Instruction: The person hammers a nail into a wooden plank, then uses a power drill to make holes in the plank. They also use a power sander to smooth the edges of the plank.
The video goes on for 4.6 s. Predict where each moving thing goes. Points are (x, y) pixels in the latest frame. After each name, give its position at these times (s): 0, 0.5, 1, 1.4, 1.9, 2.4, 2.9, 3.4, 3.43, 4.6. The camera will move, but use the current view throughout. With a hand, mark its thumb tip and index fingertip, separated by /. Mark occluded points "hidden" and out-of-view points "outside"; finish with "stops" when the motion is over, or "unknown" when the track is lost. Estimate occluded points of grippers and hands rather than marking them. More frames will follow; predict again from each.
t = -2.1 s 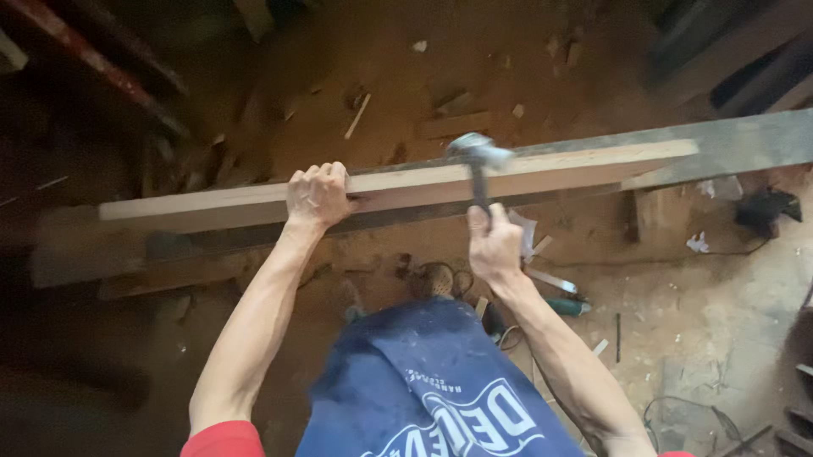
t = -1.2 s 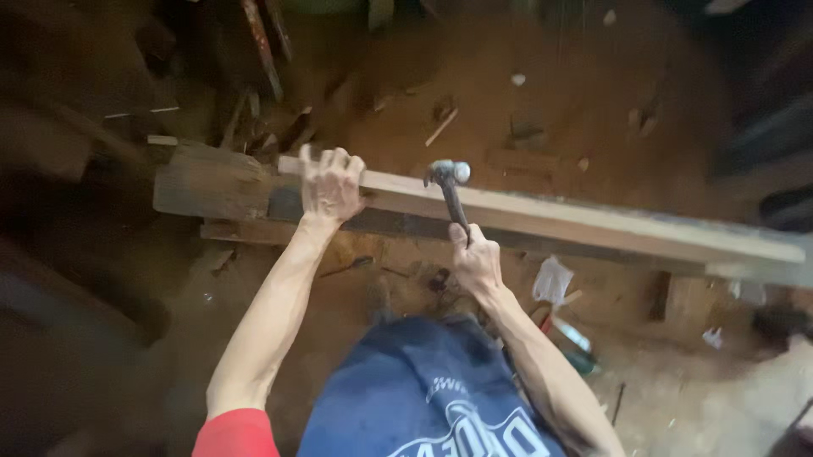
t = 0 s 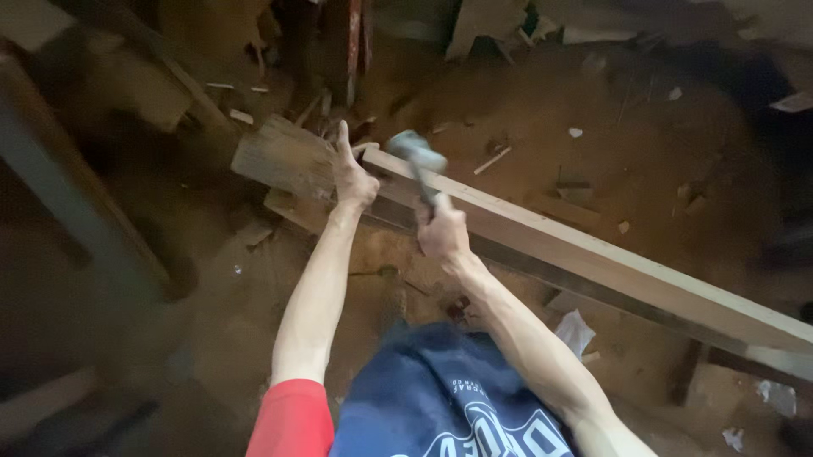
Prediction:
long wooden plank: (559, 248) (561, 243) (561, 236) (512, 218) (479, 198) (473, 201) (467, 195) (466, 188) (467, 186) (453, 274)
claw hammer: (422, 178) (422, 181) (524, 224) (556, 249) (549, 238) (624, 282) (643, 271) (695, 286) (695, 290) (543, 323)
left hand: (371, 174)/(341, 122) (381, 180)/(359, 124) (441, 176)/(454, 169) (450, 188)/(455, 172) (479, 198)/(482, 175) (488, 204)/(485, 181) (507, 216)/(498, 183) (509, 210)/(498, 179) (508, 206)/(500, 179) (485, 274)/(480, 239)
right hand: (421, 202)/(424, 209) (426, 212)/(432, 222) (526, 249)/(528, 258) (550, 264)/(549, 269) (547, 263)/(546, 274) (604, 280)/(597, 285) (643, 293)/(629, 304) (672, 301)/(656, 305) (661, 297)/(648, 302) (522, 362)/(530, 359)

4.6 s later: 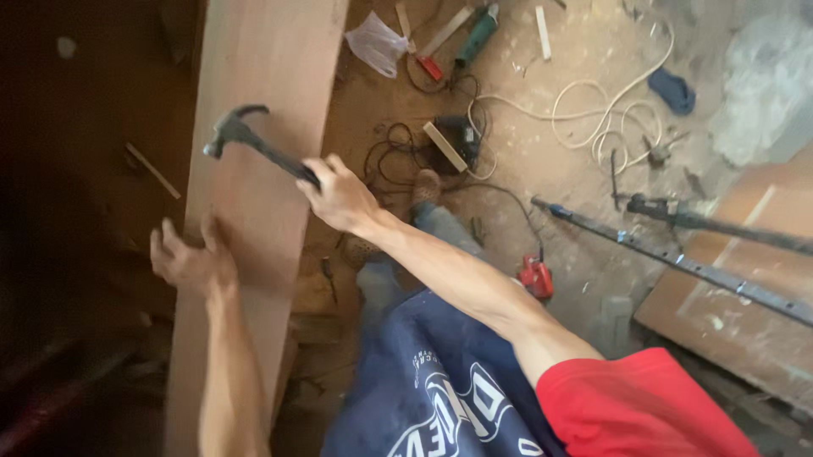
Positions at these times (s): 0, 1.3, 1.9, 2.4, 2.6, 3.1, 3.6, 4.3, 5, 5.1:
long wooden plank: (248, 216) hidden hidden (340, 166) (340, 166) (340, 166) (310, 228) (285, 226) (256, 255) (262, 258)
claw hammer: (263, 147) (334, 163) stops
dark grey power drill: (453, 142) (442, 148) (436, 107) (466, 128) (479, 123) (460, 149) (486, 14) (320, 76) (343, 4) (345, 5)
left hand: (210, 218)/(166, 224) (373, 210)/(356, 217) (400, 130)/(408, 142) (455, 106)/(455, 110) (478, 96)/(469, 96) (424, 101)/(447, 111) (306, 176)/(253, 184) (279, 215)/(245, 209) (268, 247)/(246, 268) (264, 252)/(250, 274)
right hand: (305, 186)/(309, 166) (427, 134)/(434, 153) (453, 145)/(447, 122) (475, 162)/(480, 123) (488, 159)/(497, 121) (472, 188)/(486, 149) (517, 109)/(490, 64) (352, 160)/(337, 130) (400, 48)/(382, 24) (398, 43)/(381, 18)

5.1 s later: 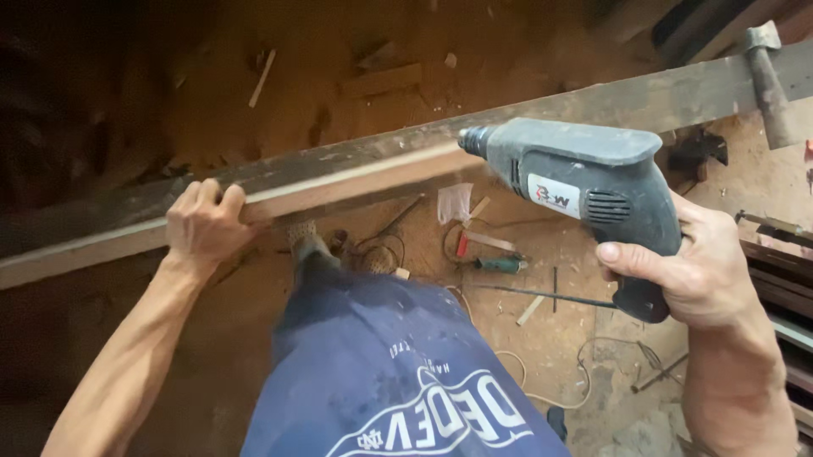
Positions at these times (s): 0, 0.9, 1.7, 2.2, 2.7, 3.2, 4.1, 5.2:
long wooden plank: (254, 209) (289, 197) (297, 190) (300, 185) (304, 186) (302, 197) (271, 215) (278, 207)
dark grey power drill: (578, 175) (554, 177) (522, 154) (527, 154) (532, 149) (522, 128) (507, 119) (528, 126)
left hand: (265, 212)/(231, 211) (375, 193)/(355, 168) (405, 176)/(390, 158) (412, 180)/(395, 157) (407, 171)/(401, 158) (401, 157)/(401, 158) (388, 165)/(387, 167) (386, 164)/(386, 166)
right hand: (603, 251)/(606, 218) (581, 224)/(579, 201) (541, 191)/(541, 177) (547, 195)/(547, 178) (559, 197)/(558, 175) (556, 173)/(548, 143) (557, 169)/(538, 110) (580, 183)/(550, 116)

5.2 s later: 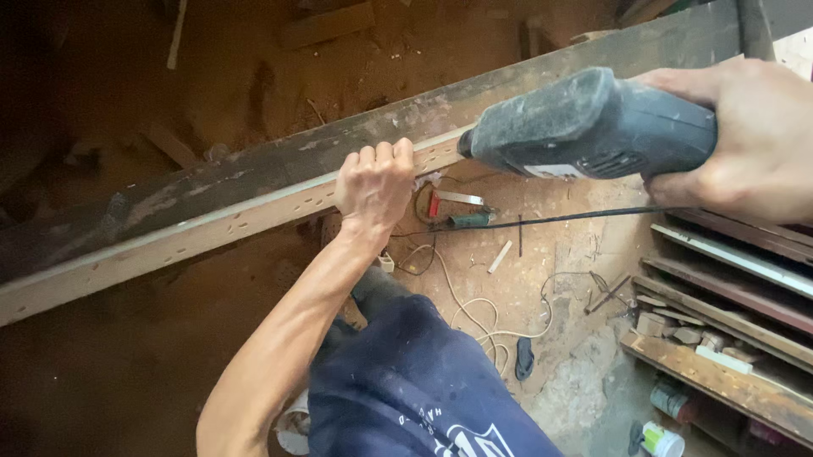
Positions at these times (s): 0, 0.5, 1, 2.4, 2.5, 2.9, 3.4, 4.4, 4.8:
long wooden plank: (260, 215) (263, 214) (270, 219) hidden hidden hidden hidden (446, 159) (478, 134)
dark grey power drill: (584, 127) (591, 147) (607, 154) (602, 246) (579, 246) (560, 246) (536, 243) (599, 347) (620, 365)
left hand: (392, 160)/(392, 163) (392, 161)/(392, 165) (394, 164)/(393, 168) (322, 229)/(307, 213) (328, 230)/(309, 214) (339, 214)/(331, 204) (334, 224)/(322, 211) (357, 244)/(312, 229) (387, 241)/(341, 218)
right hand: (652, 199)/(610, 114) (660, 210)/(610, 120) (666, 221)/(626, 129) (641, 318)/(625, 253) (622, 318)/(607, 258) (590, 309)/(574, 266) (572, 307)/(560, 267) (586, 399)/(585, 367) (603, 418)/(604, 378)

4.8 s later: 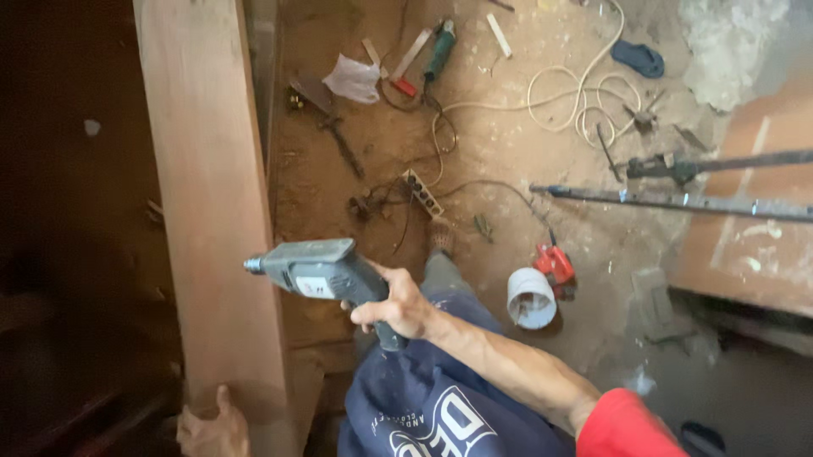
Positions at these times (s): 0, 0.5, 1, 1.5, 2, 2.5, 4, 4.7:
long wooden plank: (213, 209) (239, 147) stops
dark grey power drill: (320, 273) (395, 186) (406, 149) (388, 108) (402, 114) (412, 98) (377, 74) (376, 76)
teal angle grinder: (440, 51) (440, 51) (440, 51) (363, 84) (391, 82) (401, 44) (340, 23) (329, 19)
left hand: (221, 374)/(186, 406) (328, 170)/(366, 159) (412, 124)/(401, 144) (382, 96)/(382, 110) (393, 99)/(393, 114) (403, 79)/(402, 91) (365, 49)/(339, 52) (362, 52)/(339, 62)
right hand: (355, 318)/(340, 285) (435, 211)/(421, 164) (437, 113)/(434, 113) (356, 88)/(365, 86) (397, 88)/(395, 94) (409, 46)/(395, 52) (331, 5)/(327, 16) (323, 12)/(321, 14)

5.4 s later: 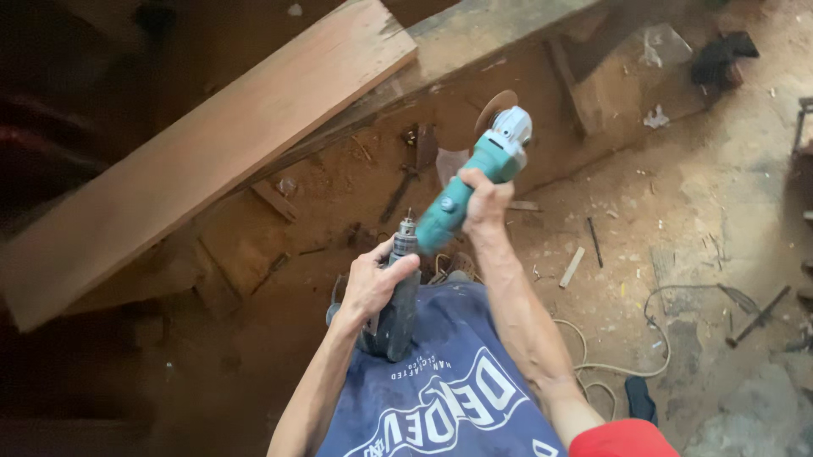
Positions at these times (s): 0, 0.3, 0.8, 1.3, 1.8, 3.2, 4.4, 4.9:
dark grey power drill: (394, 305) (372, 294) stops
teal angle grinder: (475, 180) (483, 202) (471, 239) (467, 240) (480, 240) (463, 248) stops
left hand: (411, 262)/(408, 244) (371, 241)/(373, 233) (376, 246)/(382, 228) (381, 247)/(387, 228) (377, 245)/(376, 232) (370, 238)/(390, 240) (368, 237)/(381, 228) (383, 245)/(387, 231)
right hand: (466, 171)/(476, 157) (473, 209)/(467, 184) (456, 255)/(441, 211) (451, 260)/(441, 216) (465, 260)/(450, 213) (461, 270)/(441, 229) (460, 271)/(450, 228) (453, 272)/(447, 223)

